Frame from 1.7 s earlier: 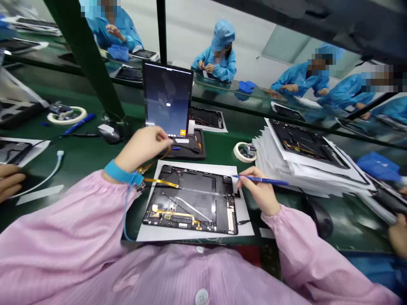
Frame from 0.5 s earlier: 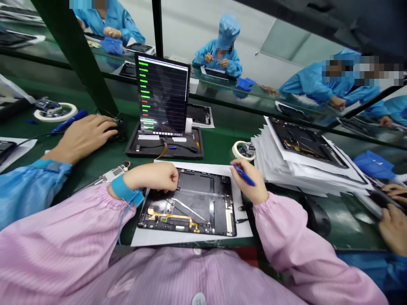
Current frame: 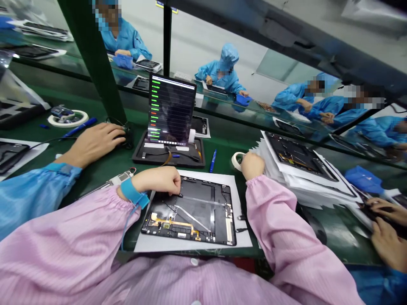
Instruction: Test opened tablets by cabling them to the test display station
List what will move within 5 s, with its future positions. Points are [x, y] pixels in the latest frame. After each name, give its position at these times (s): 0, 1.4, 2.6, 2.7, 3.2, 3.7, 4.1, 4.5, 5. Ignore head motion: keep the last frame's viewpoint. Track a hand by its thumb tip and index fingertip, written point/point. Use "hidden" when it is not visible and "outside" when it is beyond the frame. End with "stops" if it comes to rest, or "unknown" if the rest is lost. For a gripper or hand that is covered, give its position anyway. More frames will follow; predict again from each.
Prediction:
opened tablet on white sheet: [191, 211] [221, 127] [199, 123] stops
opened tablet on white sheet: [300, 157] [300, 157] [231, 181] [211, 195] [195, 204] stops
left hand: [177, 192]/[176, 197] [180, 146]/[181, 149] [172, 141]/[171, 143] [171, 140]/[170, 142] [176, 184]/[176, 186] [173, 183]/[175, 186] [175, 185]/[176, 188] [176, 186]/[176, 189] [183, 181]/[183, 178]
right hand: [244, 157]/[246, 156] [225, 117]/[228, 116] [281, 195]/[281, 203] [267, 203]/[270, 213] [196, 193]/[195, 193] [181, 186]/[183, 188] [181, 186]/[183, 187] [181, 186]/[183, 187] [185, 182]/[185, 184]

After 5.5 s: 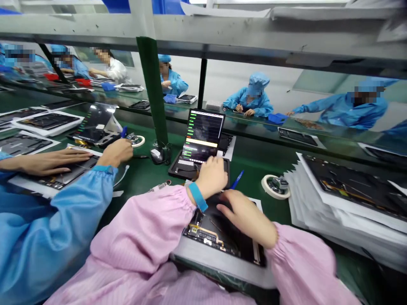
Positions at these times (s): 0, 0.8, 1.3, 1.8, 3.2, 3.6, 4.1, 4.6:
black cable with small plug: hidden [286, 244] [272, 244] [270, 241] [269, 240] [267, 238] stops
left hand: [224, 172]/[222, 164] [241, 200]/[235, 199] [243, 202]/[237, 204] [245, 200]/[239, 201] [242, 200]/[236, 202] [242, 200]/[236, 201] [181, 152]/[183, 147] [187, 153]/[182, 149]
right hand: [221, 204]/[221, 201] [286, 243]/[284, 248] [272, 246]/[270, 244] [271, 242]/[268, 240] [273, 245]/[264, 234] [267, 243]/[262, 234] [270, 246]/[263, 232] [271, 245]/[264, 234]

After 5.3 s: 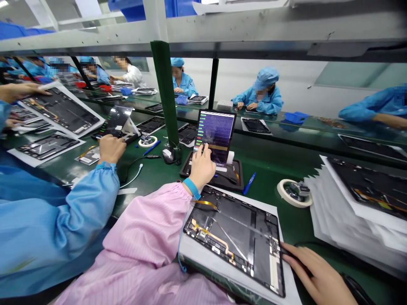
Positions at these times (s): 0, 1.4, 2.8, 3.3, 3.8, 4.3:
black cable with small plug: [284, 250] [291, 260] [286, 256] [286, 256] [286, 256] [316, 255]
left hand: [211, 162]/[212, 152] [251, 206]/[246, 207] [255, 207]/[248, 205] [255, 207]/[248, 206] stops
right hand: [288, 261]/[281, 246] [303, 281]/[295, 277] unknown

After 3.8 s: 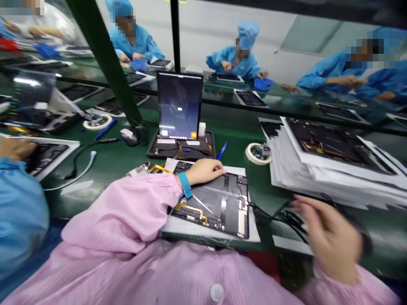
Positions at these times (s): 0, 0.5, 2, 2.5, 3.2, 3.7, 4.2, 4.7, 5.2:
blue pen: [222, 151] [222, 151] [222, 151] [222, 151] [222, 151] [223, 154] [264, 195] [269, 199] [231, 163]
black cable with small plug: [252, 205] [274, 200] [252, 206] [252, 206] hidden hidden hidden hidden hidden
left hand: [226, 174]/[222, 174] [225, 174]/[222, 176] [227, 173]/[223, 174] [227, 173]/[223, 174] [226, 173]/[223, 175] [173, 126]/[176, 123] [174, 138]/[167, 134] [193, 186]/[184, 186] [188, 183]/[188, 188]

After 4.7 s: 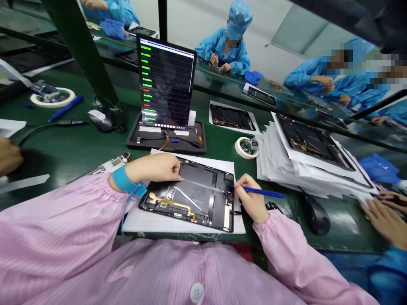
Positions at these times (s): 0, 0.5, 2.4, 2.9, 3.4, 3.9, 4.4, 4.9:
blue pen: [258, 191] [221, 154] [210, 145] stops
opened tablet on white sheet: [189, 195] [189, 195] [240, 81] [251, 106] [247, 107] [242, 110] [234, 113] [234, 113]
opened tablet on white sheet: [232, 117] [232, 117] [232, 117] [232, 117] [202, 92] [322, 56] [197, 190] [197, 190]
orange flex ribbon cable: hidden hidden hidden [167, 133] [167, 134] [158, 142] [149, 150] [140, 158]
left hand: [181, 179]/[171, 179] [175, 176]/[175, 181] [171, 121]/[169, 127] [177, 128]/[179, 133] [177, 131]/[178, 135] [172, 124]/[171, 130] [183, 158]/[185, 159] [176, 175]/[180, 178]
right hand: [235, 183]/[239, 188] [232, 151]/[228, 145] [267, 94]/[260, 102] [258, 69]/[263, 65] [225, 87]/[230, 86] [381, 107]/[383, 101] [245, 191]/[252, 193] [185, 179]/[187, 180]

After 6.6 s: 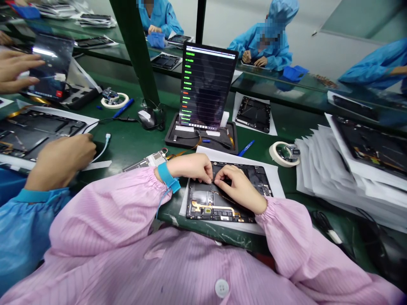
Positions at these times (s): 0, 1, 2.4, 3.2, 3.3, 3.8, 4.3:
orange flex ribbon cable: [176, 155] [176, 157] [180, 158] [202, 173] stops
left hand: [210, 182]/[211, 184] [210, 179]/[212, 182] [214, 184]/[211, 183] [210, 123]/[209, 104] [221, 128]/[215, 107] [244, 165]/[238, 162] [244, 170]/[239, 167]
right hand: [216, 180]/[217, 182] [214, 180]/[217, 182] [220, 177]/[219, 179] [223, 176]/[222, 179] [222, 176]/[221, 179] [290, 235]/[297, 242] [299, 252]/[298, 245]

